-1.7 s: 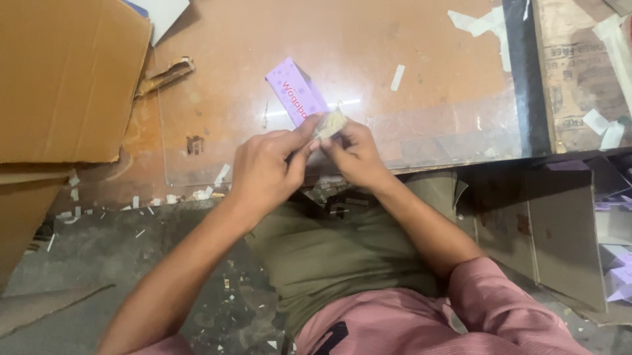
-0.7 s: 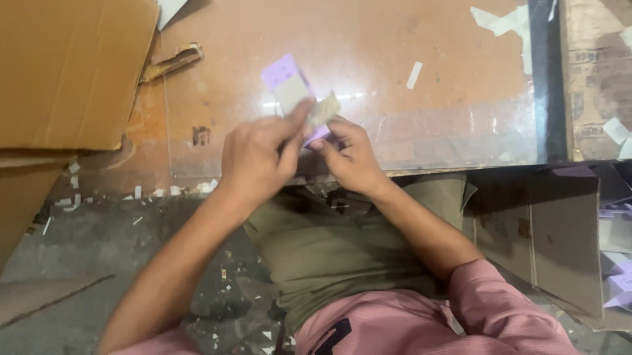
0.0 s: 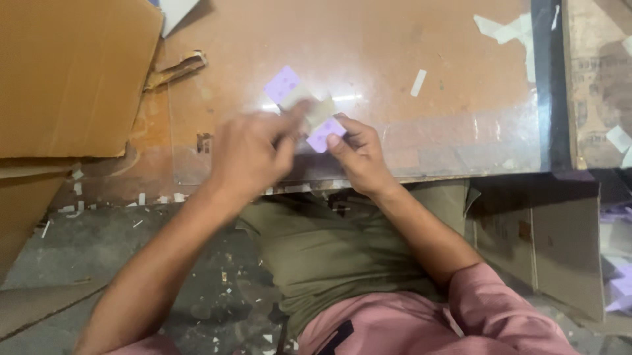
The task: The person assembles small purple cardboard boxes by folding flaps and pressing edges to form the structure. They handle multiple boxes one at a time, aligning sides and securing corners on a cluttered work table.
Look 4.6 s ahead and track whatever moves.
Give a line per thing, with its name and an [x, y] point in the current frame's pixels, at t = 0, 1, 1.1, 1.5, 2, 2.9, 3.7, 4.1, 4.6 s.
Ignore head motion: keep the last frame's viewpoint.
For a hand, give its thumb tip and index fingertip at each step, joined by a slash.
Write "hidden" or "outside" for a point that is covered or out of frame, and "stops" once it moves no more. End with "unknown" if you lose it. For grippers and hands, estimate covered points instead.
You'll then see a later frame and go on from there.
small purple cardboard box: [303, 107] [339, 103] [335, 106] [337, 105] [336, 106] [331, 109] [317, 121] [317, 126] [315, 111]
flat wooden stick with taped tip: [313, 117] [287, 78] [301, 104] [312, 98] [322, 124] [311, 121] hidden hidden [231, 131]
left hand: [289, 119]/[299, 95] [296, 87]/[307, 77] [289, 107]/[303, 98] [319, 104]/[332, 92] [338, 132]/[344, 125] [302, 139]/[293, 119] [279, 98]/[294, 86] [291, 120]/[298, 100] [294, 122]/[295, 95]
right hand: [332, 138]/[320, 130] [344, 150]/[362, 64] [343, 149]/[363, 62] [345, 152]/[373, 56] [344, 155]/[376, 55] [337, 153]/[371, 67] [340, 153]/[351, 110] [345, 166]/[351, 117] [339, 110]/[350, 71]

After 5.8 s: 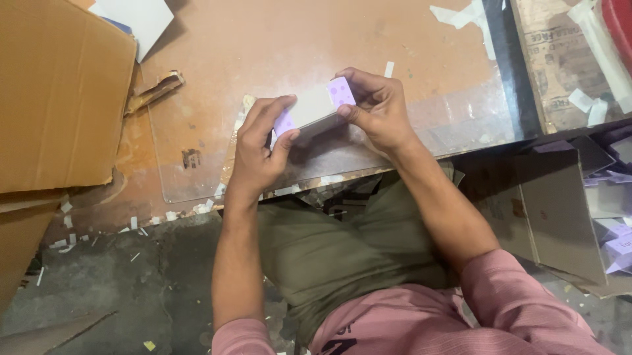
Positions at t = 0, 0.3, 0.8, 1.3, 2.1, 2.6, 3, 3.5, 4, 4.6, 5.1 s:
small purple cardboard box: [314, 111] [313, 111] [304, 114] [308, 111] [306, 112] [309, 110] [311, 111] [312, 109] [317, 113] [572, 235] outside
flat wooden stick with taped tip: [237, 133] [237, 133] [237, 133] [237, 133] [237, 133] [237, 133] [237, 133] [237, 133] [247, 123] [265, 136] hidden
left hand: [300, 128]/[291, 96] [299, 131]/[288, 94] [303, 144]/[256, 86] [286, 131]/[274, 93] [286, 133]/[277, 100] [291, 130]/[279, 101] [296, 131]/[281, 104] [297, 160]/[295, 152] [262, 141]/[234, 120] [280, 163]/[264, 136] unknown
right hand: [339, 109]/[335, 79] [336, 120]/[337, 72] [335, 131]/[331, 73] [337, 125]/[333, 82] [342, 120]/[334, 93] [337, 117]/[338, 85] [342, 116]/[338, 86] [345, 147]/[337, 138] [348, 153]/[343, 142] [520, 274]/[521, 276] outside

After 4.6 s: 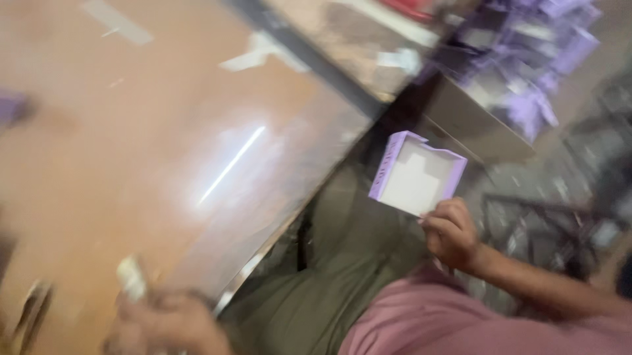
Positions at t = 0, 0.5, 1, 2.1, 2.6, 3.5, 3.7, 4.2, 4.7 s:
small purple cardboard box: [418, 176] [535, 57] [494, 68] hidden hidden hidden hidden hidden hidden
flat wooden stick with taped tip: [135, 291] hidden hidden [29, 166] outside outside stops
right hand: [425, 215]/[424, 219] [523, 83]/[528, 69] [406, 179]/[395, 165] [30, 141]/[51, 149] [7, 124]/[17, 138] outside/[12, 130] [2, 117]/[14, 130] [4, 114]/[17, 131] outside/[14, 137]

